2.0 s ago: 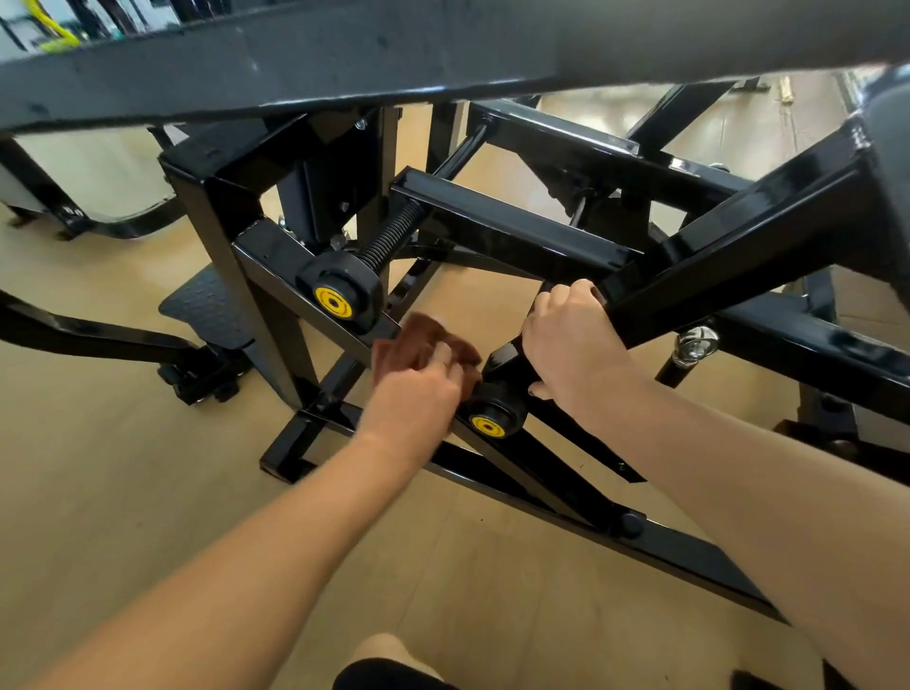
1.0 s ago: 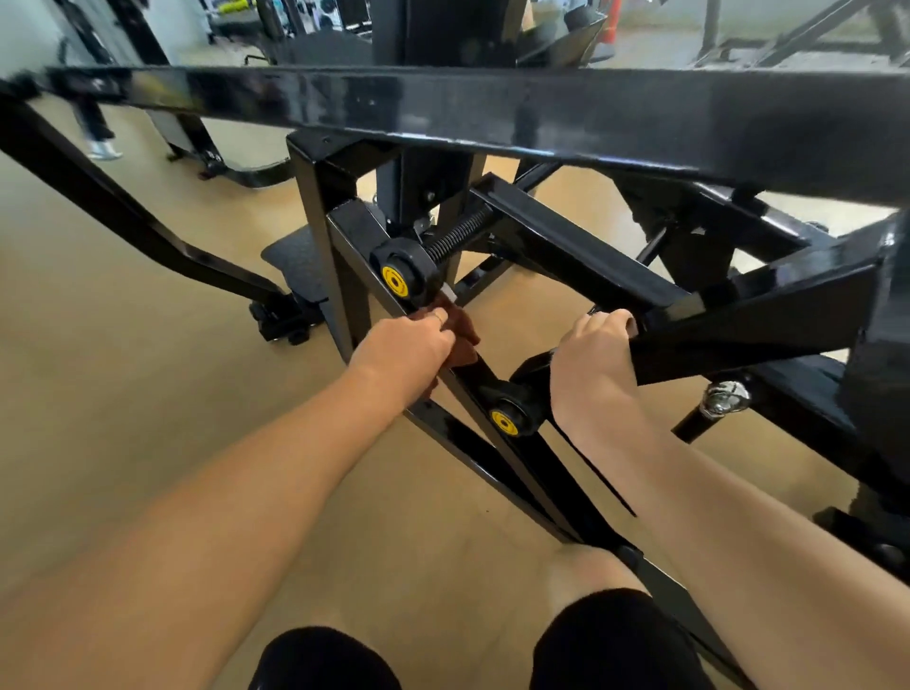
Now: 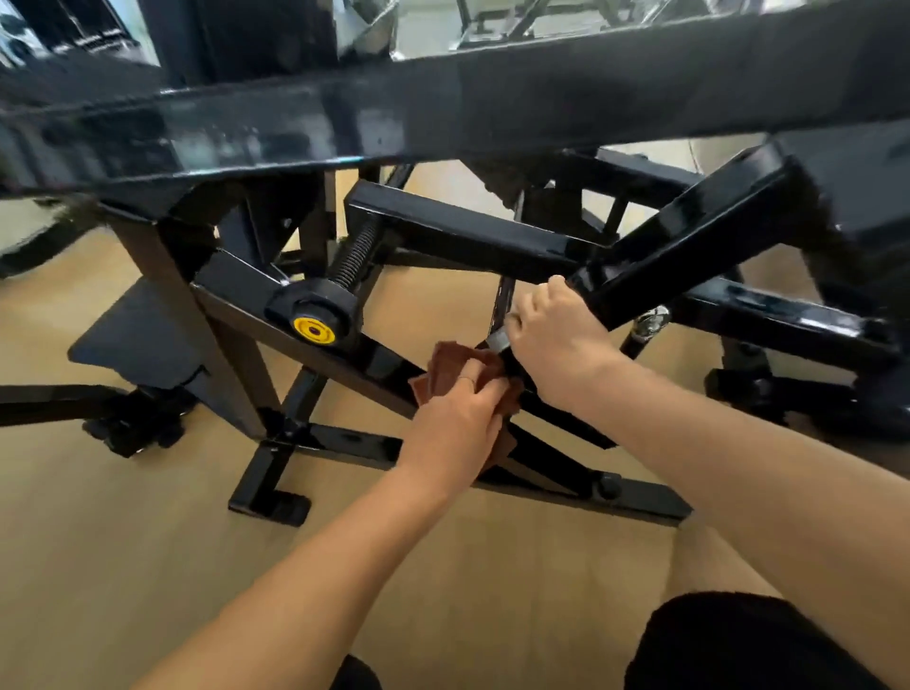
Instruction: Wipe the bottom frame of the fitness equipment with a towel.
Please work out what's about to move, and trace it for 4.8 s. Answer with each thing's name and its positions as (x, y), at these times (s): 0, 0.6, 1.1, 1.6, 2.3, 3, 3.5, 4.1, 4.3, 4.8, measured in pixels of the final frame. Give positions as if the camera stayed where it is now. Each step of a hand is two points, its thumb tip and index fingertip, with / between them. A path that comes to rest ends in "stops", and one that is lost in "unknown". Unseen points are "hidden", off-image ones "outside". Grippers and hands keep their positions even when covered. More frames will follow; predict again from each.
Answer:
brown towel: (464, 384) (443, 379) (445, 401) (448, 390) (297, 238) (249, 295) (271, 286) (289, 272) (303, 279) (354, 359)
left hand: (503, 408)/(509, 380) (508, 401)/(508, 380) (518, 404)/(515, 392) (472, 400)/(478, 382) (319, 291)/(343, 250) (228, 349)/(262, 282) (275, 310)/(278, 256) (331, 264)/(343, 253) (370, 318)/(381, 301) (396, 387)/(427, 360)
right hand: (532, 360)/(525, 312) (530, 354)/(517, 312) (545, 420)/(552, 392) (498, 413)/(499, 399) (453, 326)/(417, 325) (374, 303)/(360, 299) (383, 295)/(357, 303) (389, 304)/(365, 309) (435, 300)/(389, 316) (448, 375)/(436, 387)

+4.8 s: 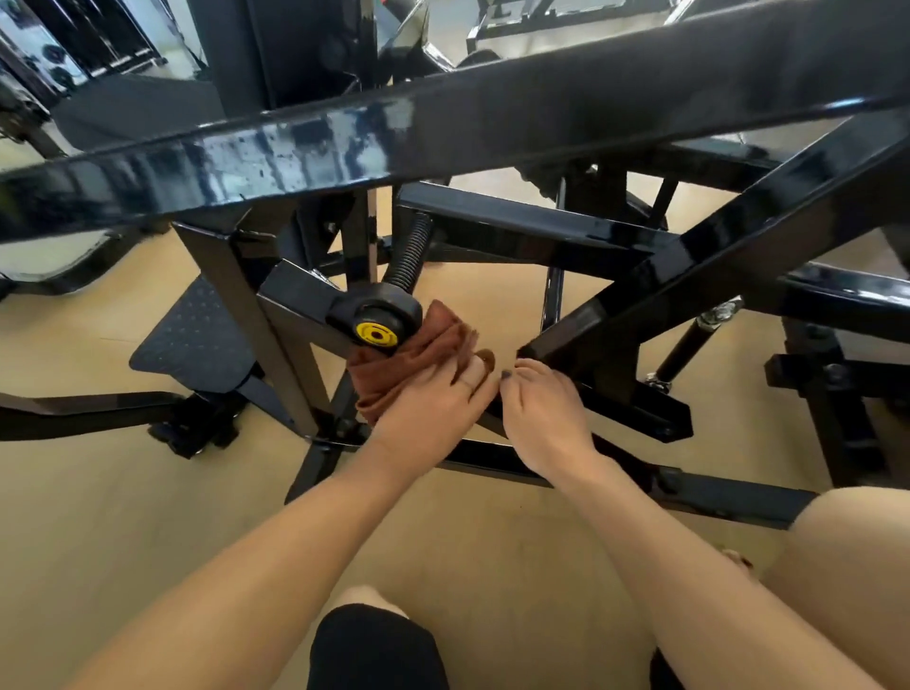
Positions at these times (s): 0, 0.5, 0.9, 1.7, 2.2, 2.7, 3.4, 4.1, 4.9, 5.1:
brown towel: (412, 361) (427, 387) (396, 393) (472, 418) (511, 434) (475, 424) (528, 458) (483, 461) (510, 473) (505, 471)
left hand: (456, 387)/(484, 359) (455, 428)/(488, 392) (422, 388)/(420, 359) (412, 399)/(420, 391) (464, 411)/(471, 403) (421, 407)/(427, 399) (479, 427)/(485, 423) (477, 445)/(469, 432) (534, 459)/(533, 442) (541, 472)/(542, 445)
right hand: (508, 373)/(493, 386) (527, 360)/(491, 375) (519, 371)/(496, 382) (502, 369)/(497, 393) (515, 364)/(492, 373) (507, 367)/(492, 378) (515, 383)/(494, 386) (508, 508)/(497, 461) (537, 504)/(537, 455) (544, 514)/(549, 465)

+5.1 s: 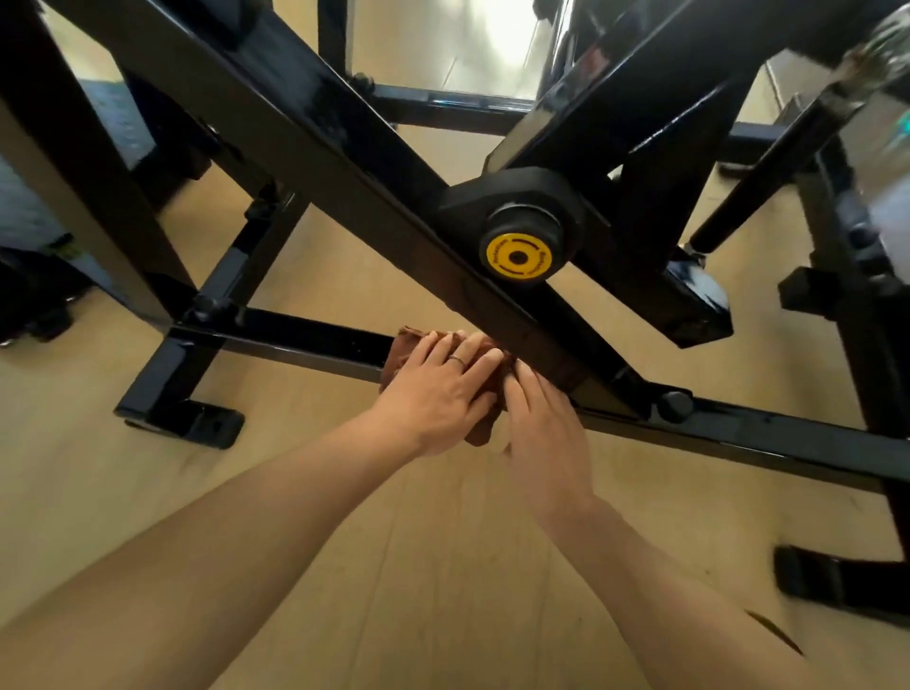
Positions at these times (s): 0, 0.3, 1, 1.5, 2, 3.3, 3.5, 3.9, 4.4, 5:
brown towel: (444, 381) (432, 375) (409, 375) (325, 349) (275, 333) (395, 364) (303, 340) (335, 353) (137, 376) (153, 397)
left hand: (496, 384)/(500, 349) (468, 360)/(471, 342) (441, 362)/(447, 342) (373, 333)/(380, 322) (285, 313)/(291, 302) (420, 348)/(428, 332) (321, 316)/(330, 305) (366, 368)/(369, 331) (140, 370)/(130, 331) (175, 419)/(151, 360)
right hand: (492, 443)/(506, 378) (470, 430)/(496, 369) (459, 407)/(481, 335) (440, 410)/(449, 345) (448, 408)/(450, 345) (455, 409)/(466, 323) (446, 407)/(445, 321) (385, 396)/(392, 314) (397, 406)/(390, 321) (396, 408)/(390, 323)

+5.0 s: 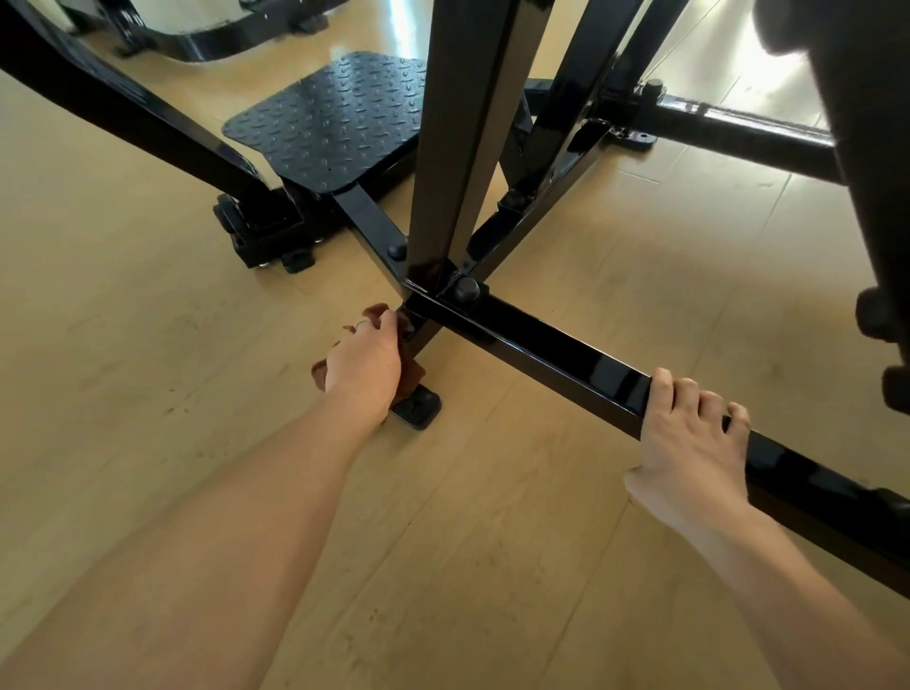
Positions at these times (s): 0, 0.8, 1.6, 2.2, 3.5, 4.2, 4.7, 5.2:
brown towel: (378, 359) (445, 428) hidden hidden hidden hidden hidden hidden
left hand: (389, 387)/(388, 322) (420, 295)/(430, 323) unknown
right hand: (635, 468)/(662, 367) (483, 245)/(454, 308) unknown

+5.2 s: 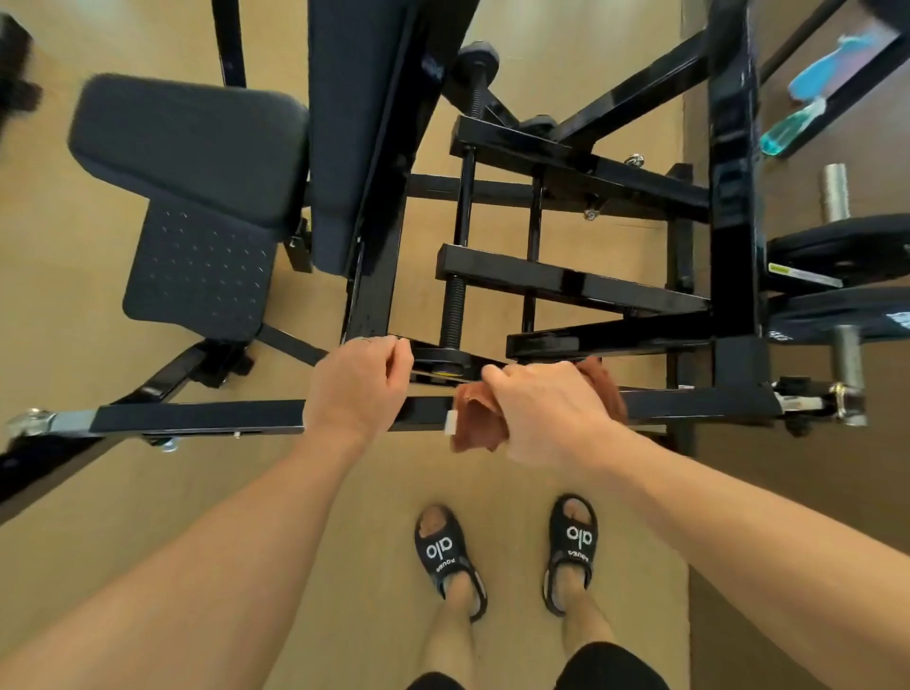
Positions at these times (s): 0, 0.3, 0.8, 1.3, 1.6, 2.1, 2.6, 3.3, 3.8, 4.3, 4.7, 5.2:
brown towel: (529, 407) (494, 407) (576, 412) (646, 407) (630, 407) (504, 406) (350, 408) (446, 405) (377, 411) (318, 408) (278, 411) (224, 412)
left hand: (404, 341)/(402, 372) (397, 344)/(393, 378) (406, 351)/(397, 383) (407, 355)/(387, 388) (413, 358)/(392, 387) (348, 347)/(338, 367) (267, 359)/(276, 373) (263, 358)/(268, 382) (273, 355)/(280, 353) (112, 358)/(147, 383) (108, 361)/(144, 378) (85, 361)/(137, 355)
right hand: (486, 430)/(481, 381) (468, 432)/(463, 377) (533, 434)/(536, 386) (620, 432)/(618, 382) (581, 427)/(573, 376) (476, 434)/(468, 372) (312, 433)/(307, 379) (404, 432)/(402, 383) (359, 431)/(351, 379) (282, 434)/(270, 368) (262, 437)/(246, 380) (171, 435)/(156, 392)

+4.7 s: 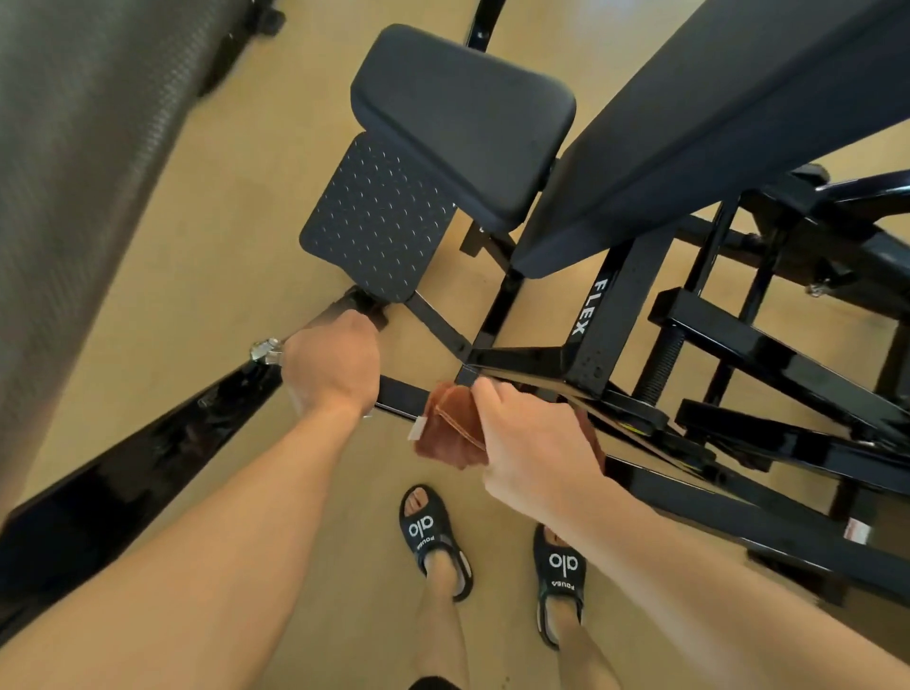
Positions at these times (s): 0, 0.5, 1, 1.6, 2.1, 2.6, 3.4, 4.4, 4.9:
brown towel: (495, 430) (436, 407) (467, 428) (585, 472) (646, 484) (586, 332) (598, 338) (601, 333) (631, 275)
left hand: (348, 319)/(367, 343) (337, 316)/(371, 321) (353, 324)/(371, 338) (518, 343)/(509, 389) stops
right hand: (470, 450)/(473, 386) (383, 413)/(383, 365) (440, 436)/(461, 397) (540, 481)/(547, 425) (621, 466)/(616, 413) (549, 350)/(599, 282) (582, 391)/(583, 320) (569, 352)/(612, 297) (613, 267)/(645, 222)

